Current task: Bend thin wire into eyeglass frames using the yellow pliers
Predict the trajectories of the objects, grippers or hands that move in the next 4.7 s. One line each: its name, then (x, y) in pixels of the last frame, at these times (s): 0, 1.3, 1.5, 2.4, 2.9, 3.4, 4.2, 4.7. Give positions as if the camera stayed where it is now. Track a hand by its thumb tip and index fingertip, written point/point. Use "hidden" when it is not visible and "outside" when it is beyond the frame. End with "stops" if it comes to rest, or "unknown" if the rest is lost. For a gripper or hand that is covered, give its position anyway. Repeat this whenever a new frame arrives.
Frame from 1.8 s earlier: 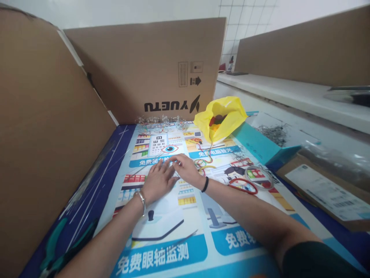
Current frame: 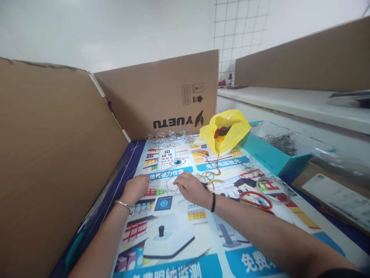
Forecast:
thin silver wire piece: (161, 180) (164, 172) (165, 173) (165, 173) (169, 174) (169, 175) (171, 174) (173, 165)
left hand: (147, 181)/(147, 184) (150, 174)/(153, 172) (150, 174)/(153, 172) (151, 176)/(156, 174) (151, 183)/(160, 179) (152, 183)/(160, 179) (155, 179)/(158, 178) (151, 174)/(154, 174)
right hand: (179, 184)/(173, 186) (182, 178)/(178, 178) (182, 179)/(177, 179) (181, 179)/(177, 180) (182, 173)/(180, 171) (181, 174)/(180, 175) (185, 170)/(184, 174) (198, 156)/(196, 159)

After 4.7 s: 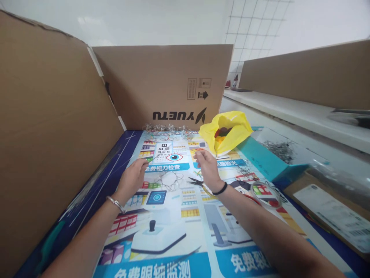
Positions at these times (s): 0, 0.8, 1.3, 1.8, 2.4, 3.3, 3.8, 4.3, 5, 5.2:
thin silver wire piece: (171, 159) (175, 168) (174, 156) (176, 154) (176, 160) (173, 164) (173, 165) (173, 163) stops
left hand: (147, 166)/(149, 167) (149, 183)/(148, 186) (141, 164)/(144, 165) (153, 158)/(155, 156) (157, 166)/(162, 167) (157, 165)/(161, 166) (155, 168)/(158, 170) (155, 165)/(159, 165) (162, 160)/(163, 158) (164, 158)/(163, 158)
right hand: (198, 153)/(195, 156) (201, 153)/(200, 156) (208, 152)/(205, 153) (200, 154)/(198, 157) (194, 156)/(192, 159) (189, 169)/(187, 171) (189, 170)/(187, 170) (189, 167)/(185, 168) (184, 164)/(184, 164) (183, 160)/(184, 161)

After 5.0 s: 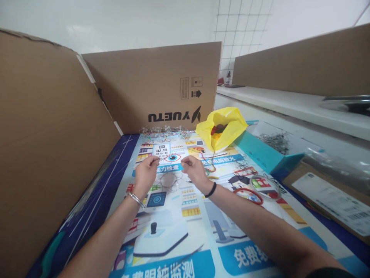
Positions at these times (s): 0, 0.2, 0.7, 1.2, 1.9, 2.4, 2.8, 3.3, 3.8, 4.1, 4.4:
thin silver wire piece: (170, 161) (170, 161) (170, 162) (177, 153) (181, 167) (183, 171) (179, 168) (171, 163) (167, 159) (164, 157) (163, 158)
left hand: (159, 161)/(160, 160) (161, 159)/(161, 159) (163, 162)/(161, 162) (162, 162)/(166, 151) (171, 183)/(179, 185) (177, 188)/(183, 191) (171, 179)/(177, 179) (169, 167)/(170, 165) unknown
right hand: (182, 163)/(182, 163) (180, 160)/(182, 161) (177, 160)/(180, 161) (189, 156)/(189, 156) (191, 160)/(188, 160) (189, 164)/(186, 165) (183, 162)/(182, 163) unknown

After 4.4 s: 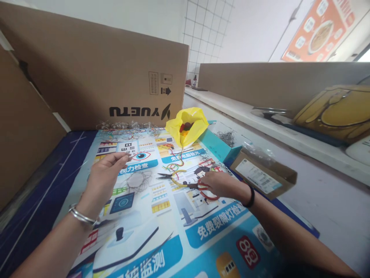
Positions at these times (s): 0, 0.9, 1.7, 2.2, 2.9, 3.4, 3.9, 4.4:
thin silver wire piece: (130, 156) (135, 158) (140, 160) (141, 165) (145, 167) (144, 167) (140, 163) (142, 164)
yellow-handled pliers: (172, 178) (179, 166) (161, 171) (160, 173) (162, 171) (162, 171) (153, 181) (155, 183)
left hand: (130, 157)/(130, 156) (133, 159)/(134, 159) (137, 163)/(139, 163) (139, 167)/(142, 167) (141, 169)/(145, 168) (139, 170)/(144, 168) (134, 175)/(143, 173) (134, 176)/(144, 175)
right hand: (205, 183)/(203, 185) (183, 165)/(181, 165) (156, 172)/(154, 168) (156, 174)/(150, 171) (156, 172)/(155, 174) (156, 173)/(153, 174) (152, 185)/(148, 191) (154, 187)/(149, 193)

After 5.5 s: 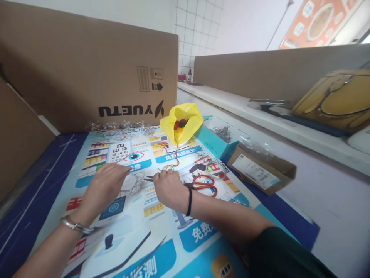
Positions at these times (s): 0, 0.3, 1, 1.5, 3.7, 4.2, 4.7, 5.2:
thin silver wire piece: (131, 168) (121, 162) (124, 166) (55, 142) hidden hidden (160, 185) (224, 190)
yellow-handled pliers: (158, 181) (156, 183) (155, 192) (159, 192) (163, 194) stops
thin roll of white tape: hidden hidden hidden hidden (212, 171) (208, 173) (211, 176) (209, 181)
left hand: (129, 175)/(132, 172) (120, 169)/(122, 164) (122, 170)/(125, 167) (57, 152)/(61, 145) unknown
right hand: (161, 183)/(160, 179) (159, 187)/(159, 181) (159, 196)/(160, 187) (165, 196)/(163, 190) (224, 178)/(223, 180) (220, 178)/(220, 183) (222, 182)/(221, 184) (212, 166)/(203, 165)

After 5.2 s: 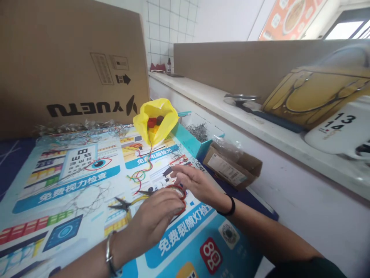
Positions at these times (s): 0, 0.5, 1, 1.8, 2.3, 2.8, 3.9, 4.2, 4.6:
thin silver wire piece: (184, 203) (190, 200) (178, 178) (188, 162) hidden hidden (186, 170) stops
thin roll of white tape: (180, 186) (183, 187) (179, 186) (189, 175) stops
small strip of white tape: hidden hidden hidden hidden (217, 130) (257, 165) (197, 177) stops
left hand: (175, 212)/(191, 209) (183, 208)/(194, 204) (175, 181)/(178, 180) (189, 162)/(187, 168) (193, 171)/(191, 173) (259, 276)/(263, 249) (182, 172)/(185, 173) (182, 175)/(186, 176) (181, 176)/(186, 177)
right hand: (177, 175)/(169, 172) (178, 174)/(175, 180) (181, 181)/(176, 181) (191, 165)/(189, 167) (201, 132)/(201, 137) (233, 157)/(232, 161) (196, 176)/(197, 179) (197, 179)/(199, 182) (198, 179)/(199, 182)

